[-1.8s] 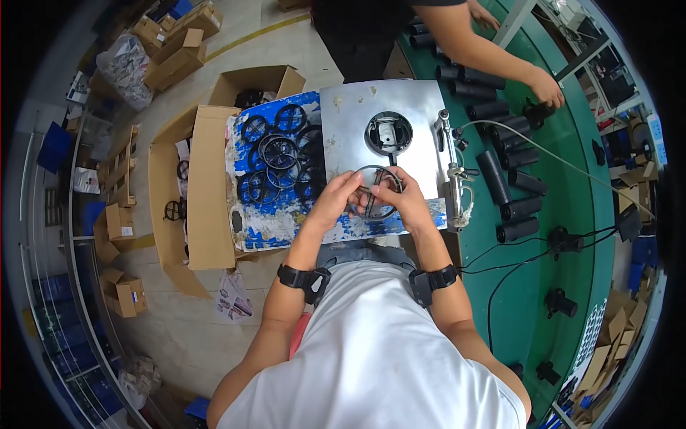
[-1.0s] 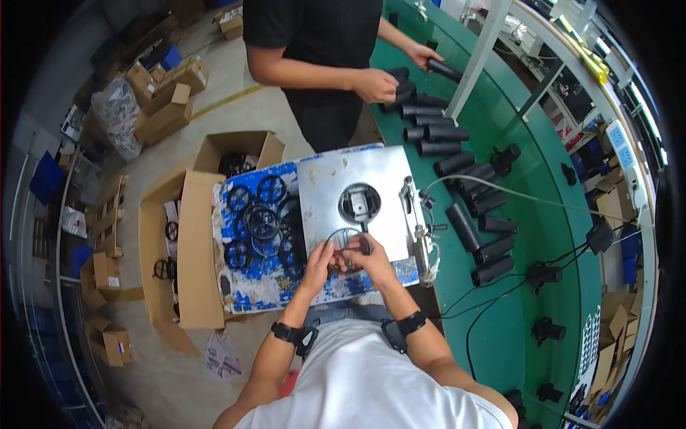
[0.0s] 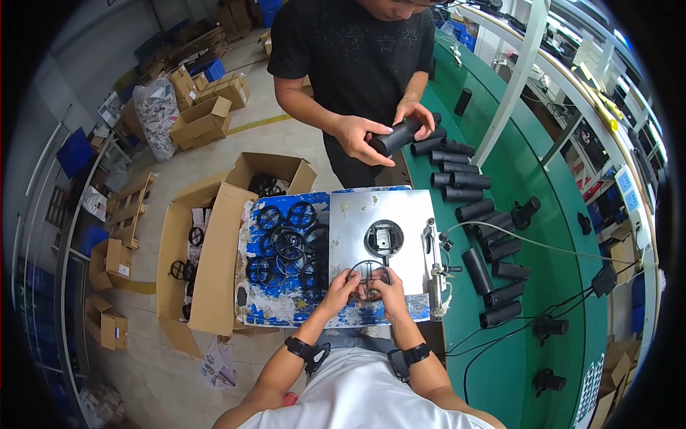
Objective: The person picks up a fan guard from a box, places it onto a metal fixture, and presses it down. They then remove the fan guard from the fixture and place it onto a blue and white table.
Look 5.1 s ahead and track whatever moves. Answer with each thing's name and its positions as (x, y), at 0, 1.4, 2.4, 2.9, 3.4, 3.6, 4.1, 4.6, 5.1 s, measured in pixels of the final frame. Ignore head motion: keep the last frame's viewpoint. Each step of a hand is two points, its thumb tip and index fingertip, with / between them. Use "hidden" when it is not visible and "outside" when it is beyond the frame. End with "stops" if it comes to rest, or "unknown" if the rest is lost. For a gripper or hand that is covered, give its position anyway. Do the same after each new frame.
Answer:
black round fan guard: (370, 280) (367, 282) (366, 285) (366, 282) (366, 282) (366, 283) (383, 259) (387, 241) (385, 239)
left hand: (357, 276)/(361, 280) (370, 283)/(362, 283) (368, 285)/(361, 285) (369, 282)/(361, 283) (369, 282)/(361, 281) (369, 283)/(362, 280) (377, 264)/(374, 249) (377, 235)/(381, 216) (391, 258)/(369, 220)
right hand: (373, 283)/(374, 275) (375, 282)/(379, 279) (373, 285)/(376, 281) (374, 282)/(377, 279) (373, 281)/(377, 279) (374, 283)/(377, 280) (387, 267)/(390, 251) (396, 240)/(403, 226) (470, 256)/(462, 255)

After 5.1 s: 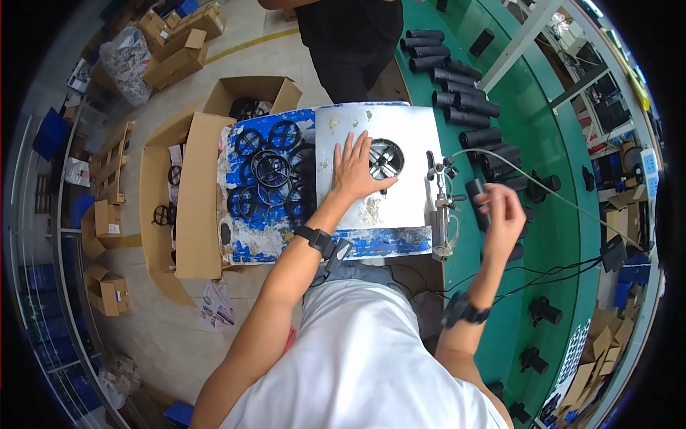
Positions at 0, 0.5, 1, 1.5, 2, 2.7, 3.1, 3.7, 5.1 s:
black round fan guard: hidden hidden hidden hidden (308, 214) (308, 214) (308, 219) (304, 229) (402, 196)
left hand: (391, 183)/(365, 139) (390, 175)/(379, 142) (372, 181)/(378, 176) (371, 182)/(375, 176) (290, 222)/(288, 211) (294, 210)/(286, 220) (288, 212)/(284, 217) (266, 214)/(265, 215) (367, 162)/(380, 159)
right hand: (482, 190)/(472, 187) (465, 146)/(469, 149) (387, 151)/(391, 153) (387, 151)/(392, 148) (349, 266)/(354, 254) (414, 281)/(410, 279) (457, 273)/(457, 263) (455, 238)/(449, 239) (407, 202)/(411, 165)

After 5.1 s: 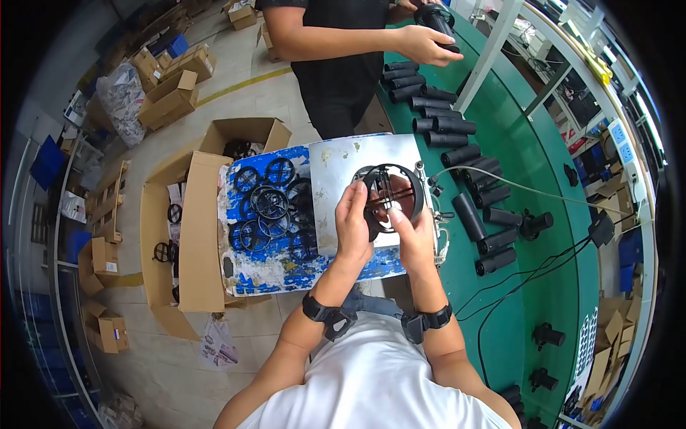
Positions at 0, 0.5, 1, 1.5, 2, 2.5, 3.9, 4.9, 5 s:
black round fan guard: (388, 197) (382, 240) (379, 216) (362, 227) stops
left hand: (355, 184)/(366, 181) (377, 232)/(389, 233) (347, 220)/(346, 213) (357, 230)/(350, 221) (362, 228)/(354, 220) (367, 229)/(354, 218) (363, 229)/(351, 221) (368, 233)/(357, 213) (368, 235)/(358, 214)
right hand: (394, 212)/(394, 181) (384, 225)/(381, 213) (369, 221)/(373, 218) (363, 229)/(368, 222) (367, 227)/(371, 222) unknown

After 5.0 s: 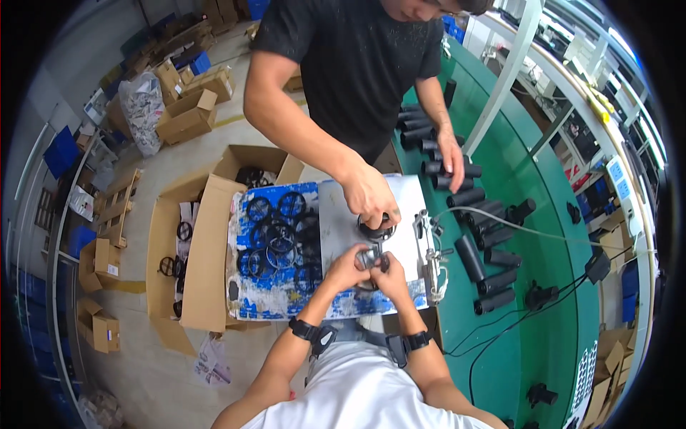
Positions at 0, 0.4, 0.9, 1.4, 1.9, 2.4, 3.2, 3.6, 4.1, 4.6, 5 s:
black round fan guard: (370, 267) (379, 240) (379, 224) (379, 218) (379, 225) stops
black round fan guard: hidden hidden (281, 251) (281, 251) (281, 251) (281, 251) (281, 251) (281, 251) (282, 255) (277, 292) (333, 305)
left hand: (375, 271)/(367, 250) (373, 243)/(371, 224) (374, 224)/(372, 204) (374, 227)/(366, 202) (375, 244)/(359, 206) (377, 243)/(366, 208) (368, 244)/(371, 235) (308, 260)/(308, 246) (292, 273)/(289, 256) (282, 300)/(274, 294) (330, 296)/(325, 294)
right hand: (377, 265)/(381, 261) (381, 245)/(386, 228) (389, 221)/(392, 208) (394, 221)/(394, 205) (423, 250)/(421, 245) (457, 239)/(461, 241) (380, 212)/(382, 206) (365, 264)/(368, 257) (359, 275)/(359, 272) (349, 291)/(349, 286) (346, 301)/(338, 298)

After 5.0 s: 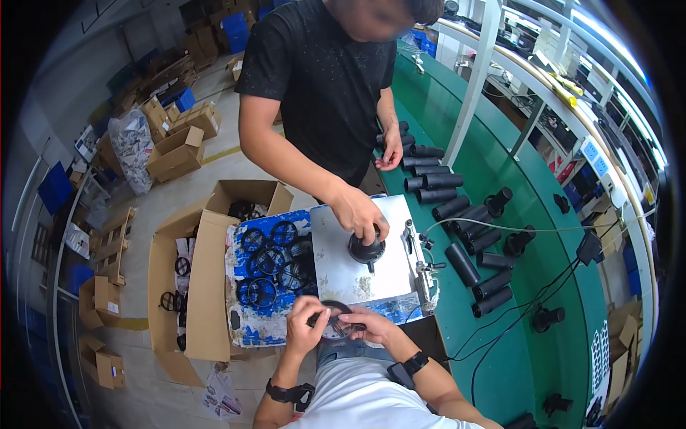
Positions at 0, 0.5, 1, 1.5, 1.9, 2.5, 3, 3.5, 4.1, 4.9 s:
black round fan guard: (331, 320) (366, 277) (366, 286) (360, 289) (360, 290) (372, 240) stops
left hand: (328, 312)/(323, 311) (347, 280)/(352, 276) (355, 286)/(355, 276) (360, 289)/(352, 276) (357, 289)/(351, 275) (362, 239)/(360, 223) (376, 258)/(354, 226) (378, 254)/(356, 224) (357, 265)/(364, 253) (317, 286)/(312, 274)
right hand: (343, 316)/(336, 314) (374, 277)/(374, 272) (371, 289)/(370, 281) (363, 291)/(369, 284) (363, 289)/(366, 273) (376, 242)/(380, 225) (396, 254)/(395, 248) (441, 244)/(444, 246) (365, 237)/(367, 237) (365, 299)/(366, 286)

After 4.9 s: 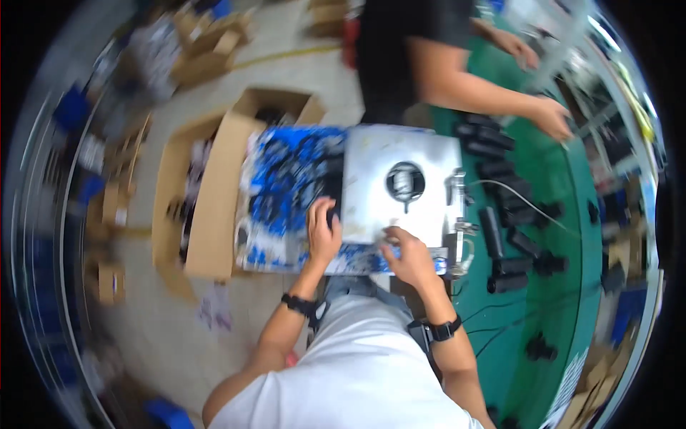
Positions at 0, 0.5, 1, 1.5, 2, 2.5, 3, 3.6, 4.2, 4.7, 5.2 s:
black round fan guard: (322, 228) (322, 228) (320, 245) (370, 254) (375, 241) (373, 239) (366, 237) (370, 238) (372, 237) (377, 236) (401, 189)
left hand: (336, 219)/(334, 205) (321, 244)/(314, 238) (307, 249)/(311, 248) (360, 232)/(361, 223) (371, 228)/(372, 219) (369, 226)/(369, 220) (362, 228)/(364, 218) (363, 242)/(368, 218) (369, 244)/(371, 218) (375, 240)/(377, 216) (394, 194)/(398, 173)
right hand: (386, 245)/(390, 231) (393, 257)/(393, 250) (388, 251)/(385, 242) (385, 243)/(380, 233) (373, 239)/(379, 230) (373, 237)/(378, 233) (369, 240)/(371, 233) (372, 241)/(375, 233) (374, 244)/(375, 234) (381, 242)/(386, 230) (403, 197)/(412, 182)

